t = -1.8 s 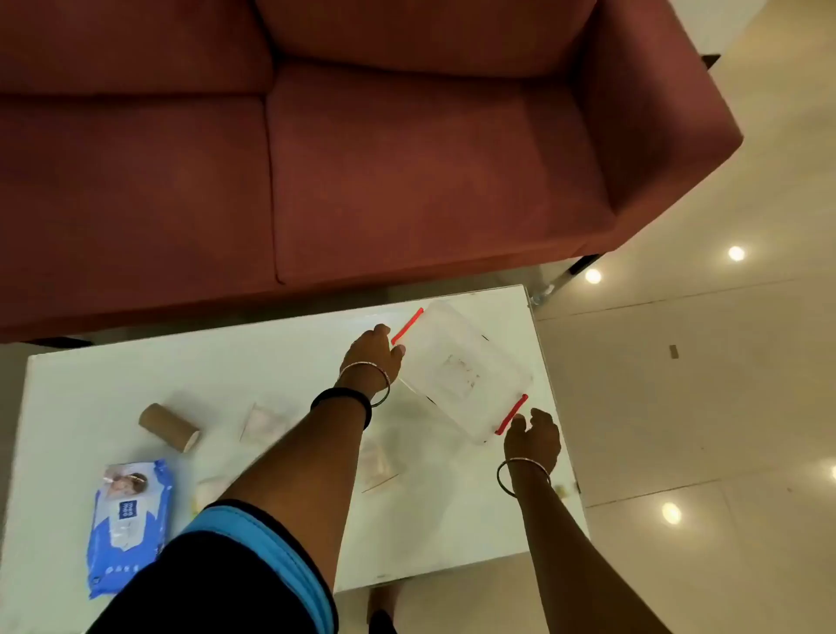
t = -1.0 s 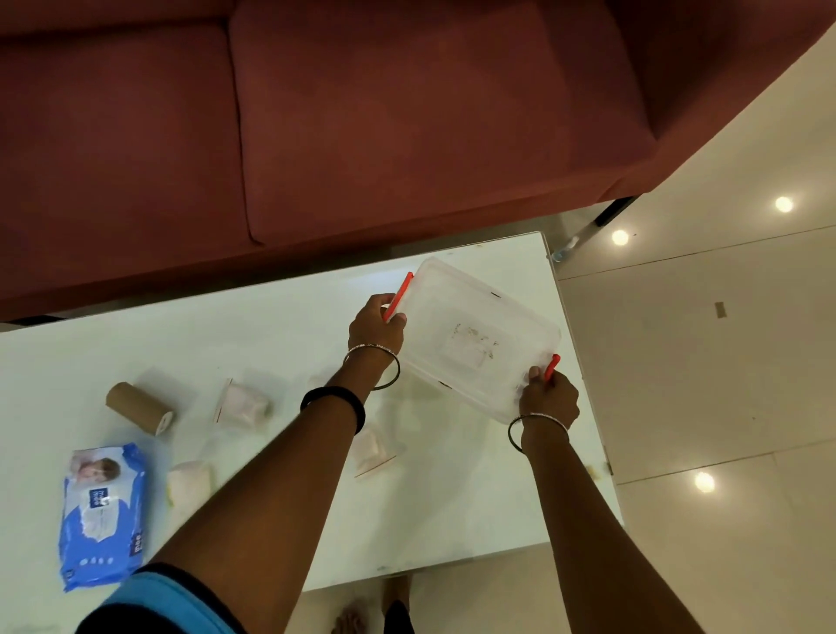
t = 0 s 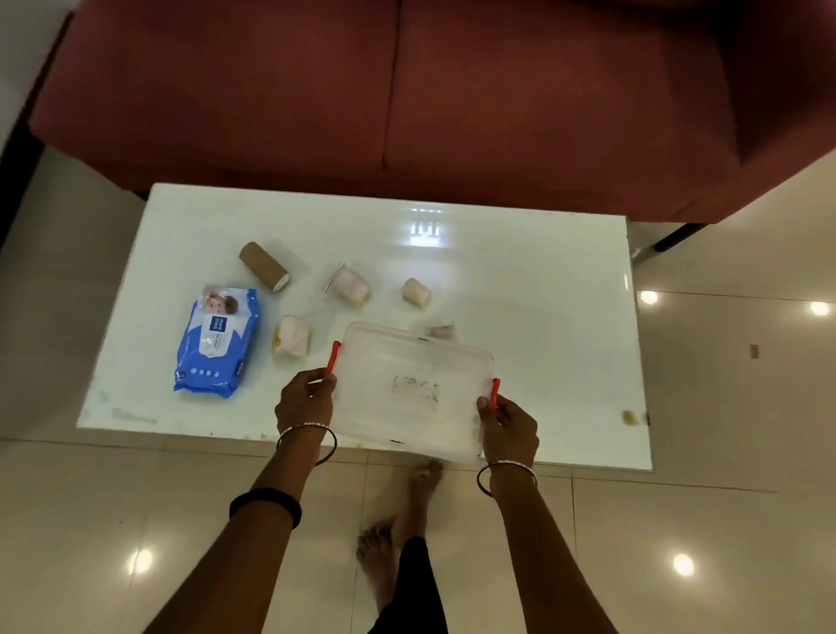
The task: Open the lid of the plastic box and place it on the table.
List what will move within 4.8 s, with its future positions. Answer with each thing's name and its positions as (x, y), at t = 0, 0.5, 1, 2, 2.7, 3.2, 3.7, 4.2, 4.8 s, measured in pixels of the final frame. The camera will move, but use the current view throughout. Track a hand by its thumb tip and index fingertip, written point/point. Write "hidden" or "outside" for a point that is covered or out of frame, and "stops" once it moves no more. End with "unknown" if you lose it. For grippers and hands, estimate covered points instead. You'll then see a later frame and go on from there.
clear plastic box with red latches: (414, 391) (374, 363) (362, 365) stops
clear plastic lid: (414, 390) (376, 362) (364, 365) (364, 362) (363, 365) (371, 363) (365, 358) (412, 365) (528, 333)
left hand: (330, 376)/(329, 373) (298, 353)/(297, 355) (284, 357)/(284, 369) (282, 353)/(282, 363) (288, 363)/(295, 370) (289, 367)/(295, 371) (291, 370)/(293, 373) (284, 372)/(290, 370) (298, 370)/(287, 357)
right hand: (481, 399)/(482, 398) (437, 363)/(437, 360) (428, 362)/(428, 355) (339, 383)/(380, 334) (318, 380)/(335, 338) (277, 379)/(288, 330) (264, 382)/(289, 328) (366, 366)/(393, 337) (537, 386)/(540, 385)

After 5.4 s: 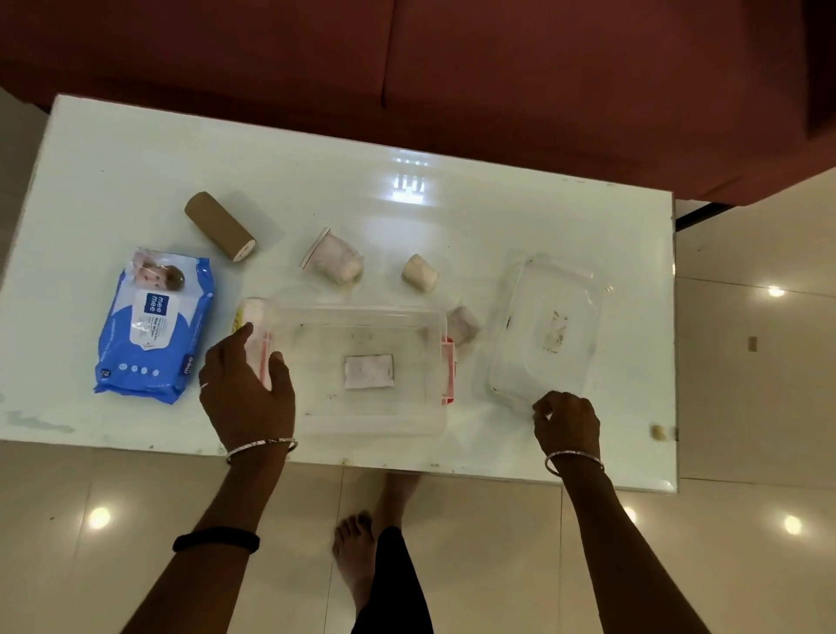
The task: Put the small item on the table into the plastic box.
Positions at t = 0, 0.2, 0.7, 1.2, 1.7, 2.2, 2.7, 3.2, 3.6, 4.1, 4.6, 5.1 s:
small white roll: (419, 273) (419, 273) (419, 273) (427, 247) (306, 317) (302, 336) (339, 337) (339, 321) (331, 328) stops
small zip pouch with grayish contents: (461, 324) (461, 324) (465, 321) (490, 301) (437, 300) (402, 320) (385, 335) (371, 334) (359, 336) (354, 334) (360, 329) (360, 329)
left hand: (274, 351)/(249, 329) (330, 292)/(328, 271) (414, 275)/(436, 249) (435, 250)/(427, 232) (322, 316)/(302, 303) (307, 340)/(291, 326) (336, 332)/(323, 331) (323, 333)/(327, 321) (292, 334)/(275, 318) (305, 330)/(287, 292) (236, 311)/(235, 293) (266, 328)/(236, 306)
right hand: (546, 414)/(537, 409) (504, 351)/(507, 352) (451, 318)/(473, 317) (481, 294)/(498, 299) (425, 311)/(450, 297) (395, 327)/(416, 309) (374, 330)/(397, 328) (365, 332)/(389, 323) (352, 331)/(374, 326) (354, 326)/(374, 320) (370, 272)/(371, 278) (319, 261)/(354, 235)

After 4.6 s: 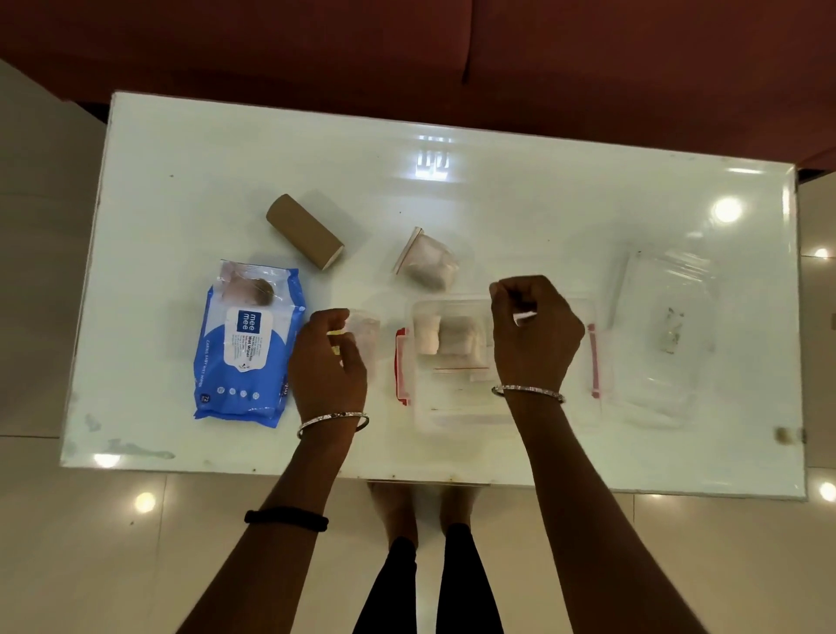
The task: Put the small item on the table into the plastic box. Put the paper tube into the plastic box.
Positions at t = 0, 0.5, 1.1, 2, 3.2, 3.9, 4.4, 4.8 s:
small zip pouch with white contents: (427, 261) (422, 261) (509, 269) (504, 343) (502, 333) stops
small white and yellow packet: (358, 339) (356, 337) (363, 335) (432, 333) (549, 342) (543, 334) stops
left hand: (346, 331)/(342, 311) (369, 345)/(330, 320) (376, 345)/(350, 330) (454, 351)/(417, 321) (541, 355)/(542, 344) (511, 336)/(527, 330) (339, 275)/(351, 263) (276, 226)/(261, 199)
right hand: (501, 285)/(502, 291) (416, 267)/(448, 235) (489, 273)/(511, 264) (532, 336)/(534, 334) (571, 345)/(577, 335) (565, 336)/(568, 310) (452, 263)/(441, 252) (348, 264)/(362, 246)

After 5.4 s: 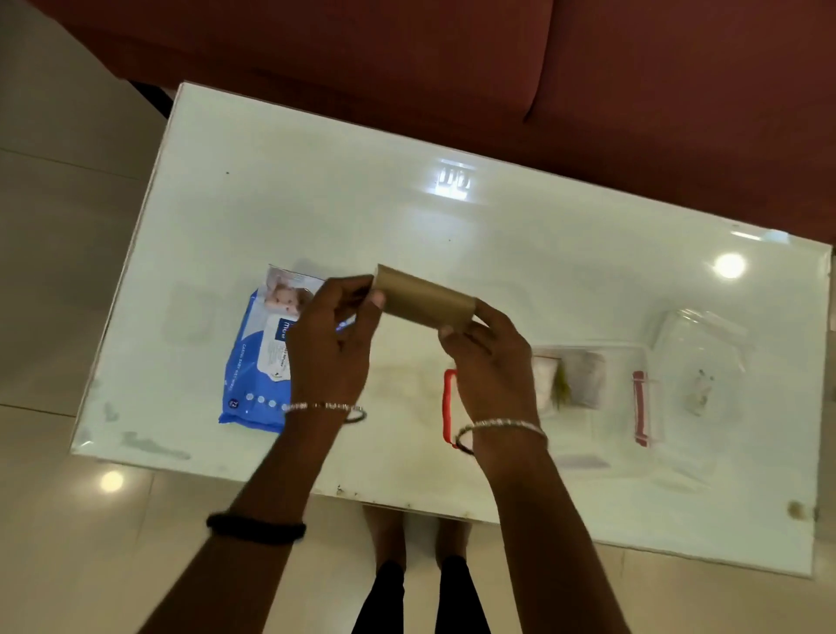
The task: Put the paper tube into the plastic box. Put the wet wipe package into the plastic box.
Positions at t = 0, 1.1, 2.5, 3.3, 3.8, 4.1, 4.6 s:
brown paper tube: (423, 299) (510, 433) (493, 423) stops
blue wet wipe package: (276, 352) (276, 352) (276, 352) (299, 367) (414, 381) (552, 405) (536, 385)
left hand: (375, 294)/(370, 279) (475, 435)/(456, 407) (275, 411)/(244, 428) (252, 404)/(261, 411) (323, 383)/(319, 382) (464, 387)/(454, 383) (479, 389)/(467, 370)
right hand: (442, 331)/(461, 300) (536, 432)/(540, 431) (338, 312)/(342, 290) (347, 342)/(353, 340) (473, 398)/(488, 394) (600, 419)/(599, 407) (571, 416)/(569, 402)

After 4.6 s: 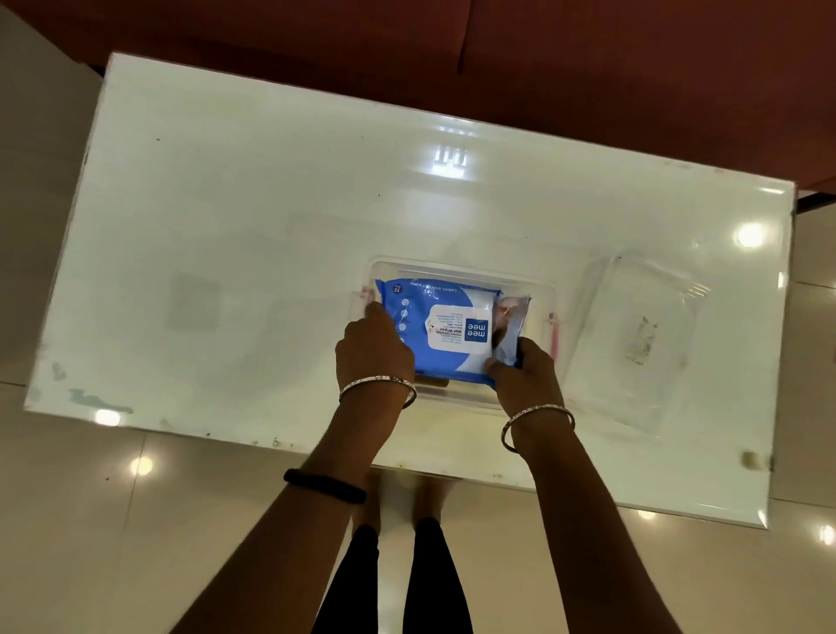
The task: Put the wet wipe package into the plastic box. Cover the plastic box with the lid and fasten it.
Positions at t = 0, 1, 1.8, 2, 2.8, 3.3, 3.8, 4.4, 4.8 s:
clear plastic lid: (639, 341) (639, 341) (653, 351) (676, 336) (523, 344) (458, 336) stops
left hand: (387, 332)/(380, 316) (617, 264)/(619, 259) (639, 266)/(653, 242) (648, 251)/(648, 231) (426, 300)/(427, 247) (364, 314)/(356, 277) (372, 325)/(359, 307) (369, 326)/(369, 327) (372, 319)/(352, 324)
right hand: (489, 360)/(492, 348) (660, 418)/(662, 415) (634, 437)/(638, 434) (668, 430)/(697, 429) (632, 378)/(655, 360) (552, 346)/(580, 312) (545, 346)/(570, 324) (528, 351)/(530, 347) (520, 351)/(528, 347)

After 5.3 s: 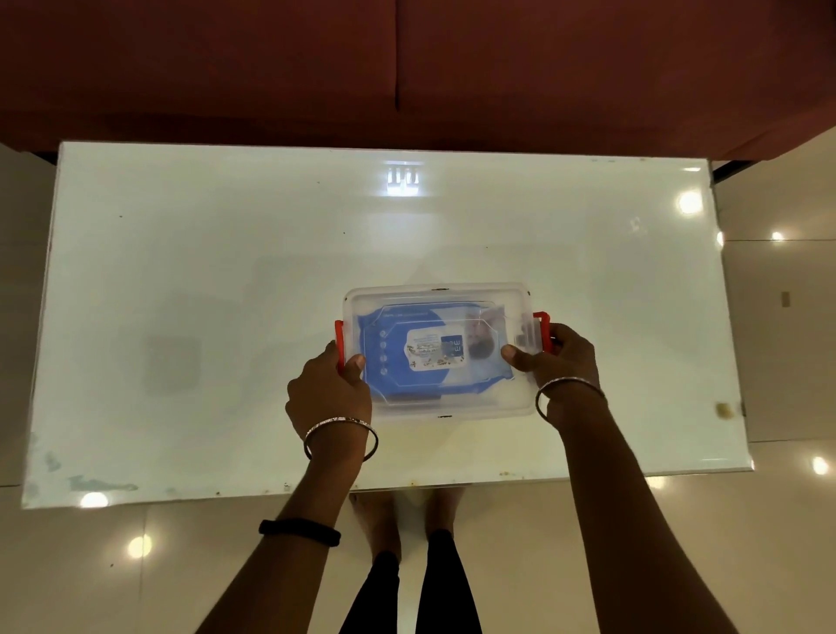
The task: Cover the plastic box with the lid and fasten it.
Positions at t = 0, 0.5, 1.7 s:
clear plastic box with red latches: (440, 353) (440, 353) (420, 293)
clear plastic lid: (440, 352) (440, 351) (420, 292)
blue wet wipe package: (434, 349) (434, 349) (412, 292)
left hand: (357, 350)/(342, 350) (359, 349)/(340, 342) (330, 289)/(306, 276)
right hand: (498, 349)/(530, 335) (504, 344)/(539, 318) (487, 292)/(514, 267)

